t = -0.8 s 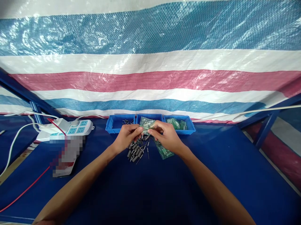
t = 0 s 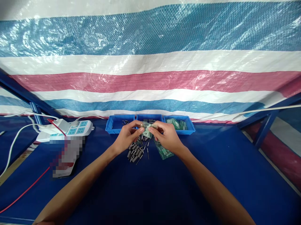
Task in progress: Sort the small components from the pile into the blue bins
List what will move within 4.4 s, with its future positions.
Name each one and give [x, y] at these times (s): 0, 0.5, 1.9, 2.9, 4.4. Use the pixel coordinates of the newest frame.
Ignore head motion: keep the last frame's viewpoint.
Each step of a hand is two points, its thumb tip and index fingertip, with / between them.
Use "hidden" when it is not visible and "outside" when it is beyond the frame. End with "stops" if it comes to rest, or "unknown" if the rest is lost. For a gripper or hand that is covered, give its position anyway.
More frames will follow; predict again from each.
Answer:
small green circuit board: [147, 130] [147, 126] [146, 125] [145, 136] hidden
left hand: [145, 130]/[144, 129] [145, 134]/[142, 139] [145, 132]/[140, 139] [144, 133]/[140, 138] [140, 125]/[141, 125]
right hand: [149, 128]/[155, 135] [148, 131]/[149, 127] [148, 131]/[156, 137] [148, 133]/[152, 138] [160, 135]/[164, 138]

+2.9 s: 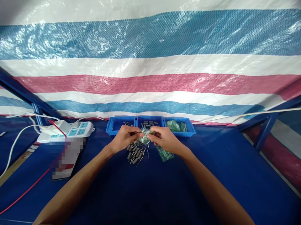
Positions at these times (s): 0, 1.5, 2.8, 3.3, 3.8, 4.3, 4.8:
left hand: [144, 135]/[140, 140] [140, 127]/[141, 127] [146, 136]/[146, 132] [145, 132]/[141, 139] [145, 136]/[145, 130] [144, 131]/[142, 135] [142, 129]/[141, 136]
right hand: [148, 135]/[152, 140] [160, 137]/[164, 139] [149, 135]/[148, 135] [147, 133]/[151, 140] [149, 131]/[155, 141] [147, 134]/[146, 132] [149, 131]/[147, 130]

